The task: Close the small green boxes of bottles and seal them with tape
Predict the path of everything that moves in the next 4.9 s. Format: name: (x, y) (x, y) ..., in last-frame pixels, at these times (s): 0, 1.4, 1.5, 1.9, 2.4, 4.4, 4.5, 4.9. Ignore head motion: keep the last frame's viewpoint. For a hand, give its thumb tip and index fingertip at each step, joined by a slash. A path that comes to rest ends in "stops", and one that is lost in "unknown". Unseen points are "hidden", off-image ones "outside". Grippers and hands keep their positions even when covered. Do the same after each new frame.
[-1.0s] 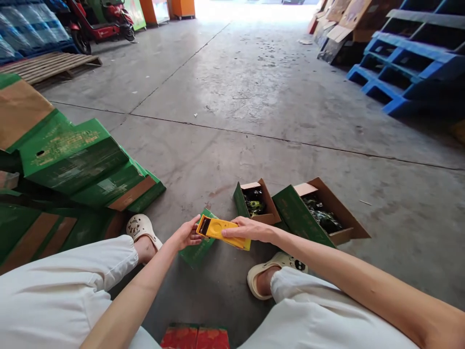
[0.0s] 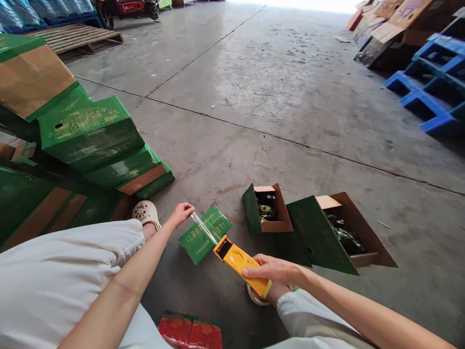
yellow tape dispenser: (242, 266) (236, 265) (235, 262) (235, 263) (238, 262) (231, 252) (229, 249) (205, 220)
small green cardboard box: (205, 235) (206, 234) (204, 232) (206, 234) (211, 234) (204, 223) (204, 221) (196, 213)
left hand: (196, 208)/(195, 211) (213, 228)/(216, 215) (215, 231)/(219, 216) (222, 228)/(228, 213) (216, 237)/(225, 227) (201, 241)/(192, 219) (200, 237)/(190, 217) (187, 212)/(183, 202)
right hand: (245, 271)/(249, 281) (230, 265)/(237, 274) (231, 264)/(238, 273) (231, 265)/(241, 275) (231, 267)/(242, 275) (227, 253)/(235, 263) (225, 248)/(232, 260) (201, 217)/(209, 230)

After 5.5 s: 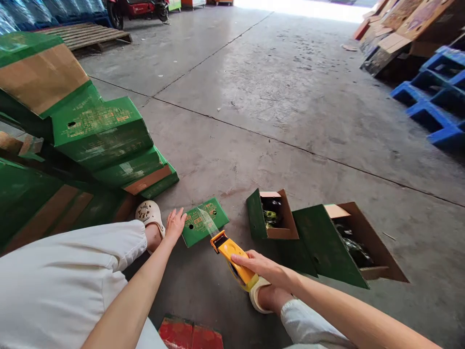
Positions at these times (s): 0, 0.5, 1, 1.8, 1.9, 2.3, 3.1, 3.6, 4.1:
yellow tape dispenser: (235, 260) (232, 263) (229, 279) (227, 299) (227, 298) (223, 276) (219, 250) (218, 259) (213, 223)
small green cardboard box: (204, 222) (206, 219) (208, 221) (209, 221) (209, 221) (209, 221) (206, 217) (204, 219) (202, 198)
left hand: (185, 214)/(184, 207) (193, 244)/(193, 211) (194, 245)/(195, 211) (193, 245)/(194, 210) (193, 245)/(194, 210) (193, 245)/(194, 210) (201, 228)/(205, 197) (200, 234)/(212, 219) (195, 196)/(204, 188)
right hand: (233, 255)/(239, 262) (230, 263)/(235, 269) (223, 274)/(227, 290) (218, 284)/(228, 298) (218, 283)/(228, 297) (214, 262)/(222, 273) (211, 235)/(214, 246) (209, 246)/(216, 259) (208, 216)/(209, 227)

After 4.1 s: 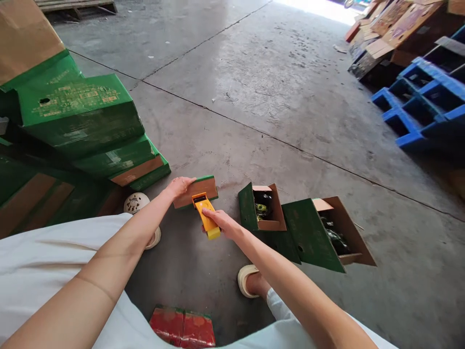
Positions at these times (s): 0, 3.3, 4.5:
yellow tape dispenser: (206, 215) (234, 229) (251, 228)
small green cardboard box: (195, 191) (207, 208) (211, 213)
left hand: (188, 188)/(197, 180) (204, 225)/(199, 201) (219, 229)/(213, 202)
right hand: (202, 209)/(202, 219) (224, 223)/(228, 230) (239, 223)/(249, 232)

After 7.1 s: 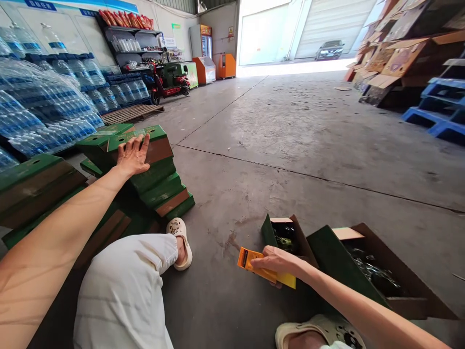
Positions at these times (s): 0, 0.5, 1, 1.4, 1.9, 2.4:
yellow tape dispenser: (266, 262) (269, 264) (270, 261) (275, 261) (281, 259) (306, 229)
small green cardboard box: (141, 147) (143, 144) (147, 138) (151, 135) stops
left hand: (153, 164)/(147, 135) (152, 157)/(147, 133) (148, 153)/(142, 133) (152, 149)/(146, 131) (153, 151)/(146, 130) (263, 234)/(254, 224)

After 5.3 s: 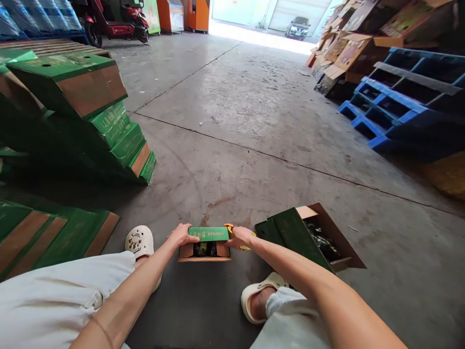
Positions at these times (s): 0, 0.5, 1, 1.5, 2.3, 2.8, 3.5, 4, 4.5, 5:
yellow tape dispenser: hidden (228, 215) (227, 214) (226, 216) (223, 217) (214, 221) (198, 230) (201, 236) (198, 238) (197, 236)
left hand: (197, 240)/(192, 226) (200, 248)/(193, 221) (206, 248)/(207, 234) (202, 241)/(208, 228) (205, 254)/(202, 229) (202, 257)/(204, 230) (200, 253)/(203, 231) (190, 243)/(197, 235) (186, 227)/(187, 230) (181, 223)/(178, 226)

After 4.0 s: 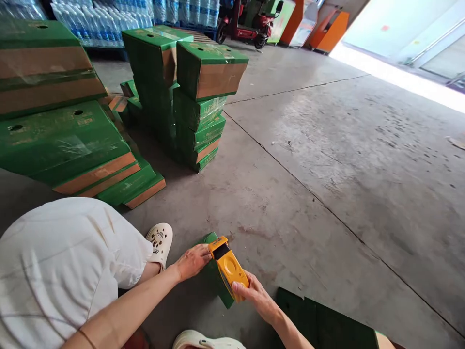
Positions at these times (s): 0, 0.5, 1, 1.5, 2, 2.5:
yellow tape dispenser: (228, 268) (223, 267) (222, 262) (225, 277) (223, 273) (223, 273)
left hand: (209, 260)/(218, 257) (217, 245)/(214, 247) (211, 234)/(207, 234) (200, 224)/(196, 223) (201, 229)/(198, 230) (201, 238)/(203, 221)
right hand: (233, 286)/(230, 284) (231, 293)/(226, 288) (229, 280)/(227, 283) (232, 297)/(232, 300) (227, 288)/(227, 293) (227, 287)/(227, 292)

